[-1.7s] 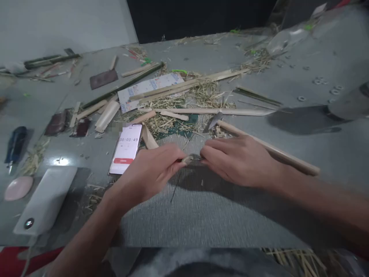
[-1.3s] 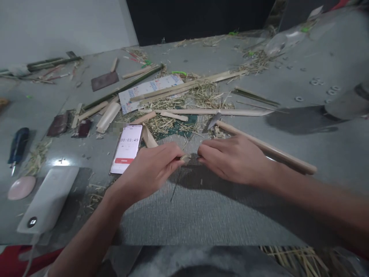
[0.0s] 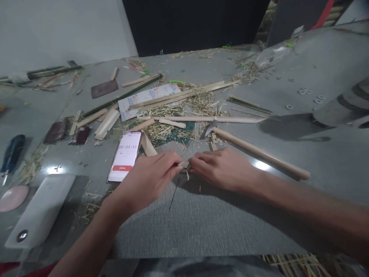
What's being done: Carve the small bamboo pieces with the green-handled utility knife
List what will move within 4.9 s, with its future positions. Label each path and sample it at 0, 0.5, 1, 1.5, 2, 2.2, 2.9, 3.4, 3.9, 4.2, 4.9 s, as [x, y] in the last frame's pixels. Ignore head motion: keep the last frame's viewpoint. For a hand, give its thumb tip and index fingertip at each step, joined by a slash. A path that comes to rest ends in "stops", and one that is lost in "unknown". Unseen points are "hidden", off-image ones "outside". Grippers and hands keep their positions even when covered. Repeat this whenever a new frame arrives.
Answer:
short split bamboo piece: [183, 165] [182, 165] [181, 163] [179, 164] [170, 155] [163, 154] [176, 163] [178, 162] [173, 158] [163, 154] [172, 159]
green-handled utility knife: hidden hidden hidden [226, 164] [228, 162] [232, 160] [224, 161] [223, 163] [225, 163] [221, 164] [207, 166]
left hand: [179, 165]/[178, 170] [178, 164]/[178, 169] [177, 161]/[177, 168] [175, 162]/[176, 168] [167, 146]/[165, 151] [157, 141]/[155, 145] [172, 157]/[173, 163] [174, 159]/[174, 164] [168, 151]/[166, 157] [151, 140]/[149, 144] [180, 157]/[179, 155]
right hand: [192, 168]/[198, 169] [191, 171]/[195, 170] [193, 170]/[196, 170] [198, 171]/[194, 173] [199, 168]/[198, 170] [203, 170]/[202, 171] [200, 168]/[192, 168] [202, 173]/[194, 173] [203, 171]/[193, 173] [197, 163]/[207, 171] [189, 171]/[202, 179]

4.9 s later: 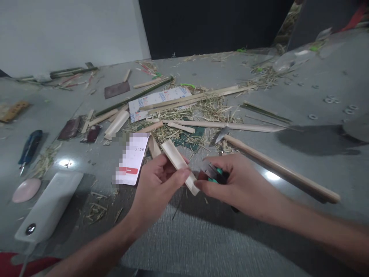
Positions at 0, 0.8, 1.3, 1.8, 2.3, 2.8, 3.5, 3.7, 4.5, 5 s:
short split bamboo piece: [180, 167] [176, 168] [179, 165] [179, 162] [184, 168] [176, 164] [185, 157] [193, 167] [184, 158] [186, 157]
green-handled utility knife: [219, 178] [213, 165] [213, 163] [217, 155] [296, 78] [210, 161] [214, 155] [252, 106] [212, 163] [217, 148]
left hand: [190, 166]/[188, 164] [183, 161]/[184, 177] [183, 164]/[187, 179] [181, 163]/[184, 181] [188, 168]/[187, 188] [181, 163]/[183, 176] [191, 170]/[194, 180] [197, 178]/[200, 187] [188, 169]/[189, 182] [192, 175]/[193, 185]
right hand: [198, 183]/[212, 193] [200, 168]/[195, 158] [202, 170]/[203, 159] [207, 159]/[210, 146] [267, 86]/[268, 80] [205, 164]/[205, 160] [208, 156]/[208, 149] [238, 113]/[234, 106] [207, 167]/[205, 160] [216, 142]/[213, 136]

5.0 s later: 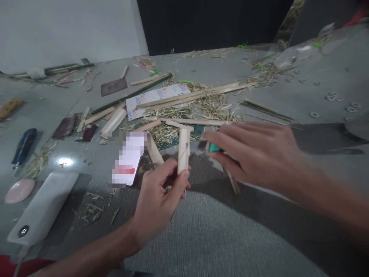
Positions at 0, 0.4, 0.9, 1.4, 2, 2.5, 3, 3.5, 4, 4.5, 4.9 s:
short split bamboo piece: [183, 157] [182, 159] [185, 162] [193, 170] [189, 166] [199, 172] [188, 166] [172, 171] [192, 184] [205, 180] [206, 184]
green-handled utility knife: [216, 147] [227, 135] [218, 152] [266, 97] [222, 149] [271, 94] [232, 151] [216, 171] [223, 157] [237, 158] [236, 163]
left hand: [190, 175]/[191, 186] [188, 168]/[191, 174] [189, 173]/[191, 180] [198, 184]/[200, 190] [193, 177]/[195, 184] [196, 188]/[204, 193] [185, 165]/[182, 177] [194, 176]/[190, 171] [201, 191]/[190, 202] [168, 156]/[168, 151] [141, 153]/[132, 128]
right hand: [215, 141]/[212, 134] [223, 139]/[216, 131] [213, 156]/[207, 146] [249, 103]/[245, 95] [217, 154]/[211, 145] [252, 100]/[248, 101] [212, 159]/[215, 163] [194, 180]/[220, 187] [198, 169]/[207, 172] [205, 169]/[229, 175] [209, 174]/[237, 179]

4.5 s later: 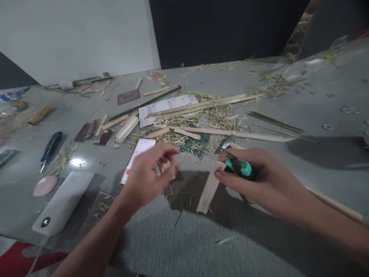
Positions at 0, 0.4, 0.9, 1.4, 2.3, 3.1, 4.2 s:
short split bamboo piece: [210, 187] [211, 190] [211, 187] [210, 172] [192, 164] [195, 168] [196, 172]
green-handled utility knife: [241, 168] [241, 172] [239, 169] [240, 153] [218, 174] [226, 162] [228, 162]
left hand: [176, 162]/[176, 158] [150, 158]/[144, 135] [149, 156]/[144, 134] [204, 188]/[201, 202] [196, 182]/[191, 194] [202, 194]/[196, 208] [203, 195]/[196, 206]
right hand: [211, 176]/[234, 184] [214, 181]/[241, 187] [214, 178]/[241, 185] [214, 156]/[232, 168] [213, 176]/[215, 171] [223, 155]/[224, 150] [220, 165]/[221, 157]

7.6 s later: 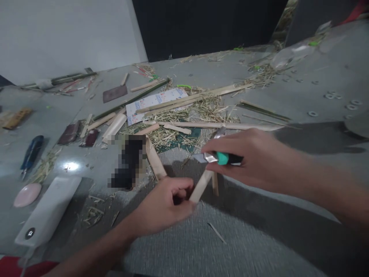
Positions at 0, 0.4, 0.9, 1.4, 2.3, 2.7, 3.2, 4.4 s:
short split bamboo piece: [199, 189] [178, 170] [176, 169] [181, 175] [191, 179] stops
green-handled utility knife: [223, 158] [216, 177] [212, 164] [220, 159] [239, 159] [237, 161] [241, 163] [240, 163]
left hand: [194, 206]/[187, 206] [181, 169]/[178, 171] [178, 166]/[180, 183] [183, 177]/[180, 178] [186, 179]/[179, 190] [186, 180]/[178, 191] [186, 179]/[178, 189] [187, 178]/[179, 187]
right hand: [209, 163]/[209, 161] [197, 184]/[221, 194] [196, 173]/[203, 167] [216, 164]/[222, 166] [209, 180]/[203, 180] [205, 181]/[203, 183] [209, 179]/[199, 178] [212, 178]/[206, 183]

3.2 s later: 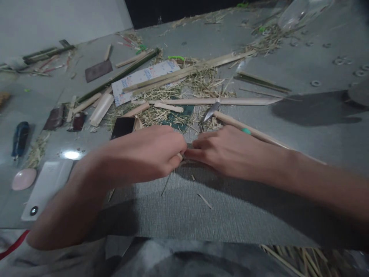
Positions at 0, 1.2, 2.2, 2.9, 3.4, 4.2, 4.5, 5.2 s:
short split bamboo piece: [180, 156] [180, 156] [161, 138] [148, 118] [146, 118] [161, 140] [165, 140] [170, 136]
green-handled utility knife: [232, 138] [231, 138] [236, 139] hidden hidden [210, 125] [199, 133] [206, 128]
left hand: [175, 155]/[167, 165] [175, 155]/[167, 162] [160, 136]/[146, 147] [149, 114]/[144, 118] [150, 113]/[145, 117] [167, 129]/[171, 140] [170, 133]/[173, 152] [170, 129]/[172, 144]
right hand: [200, 155]/[191, 155] [203, 155]/[197, 160] [203, 158]/[200, 164] unknown

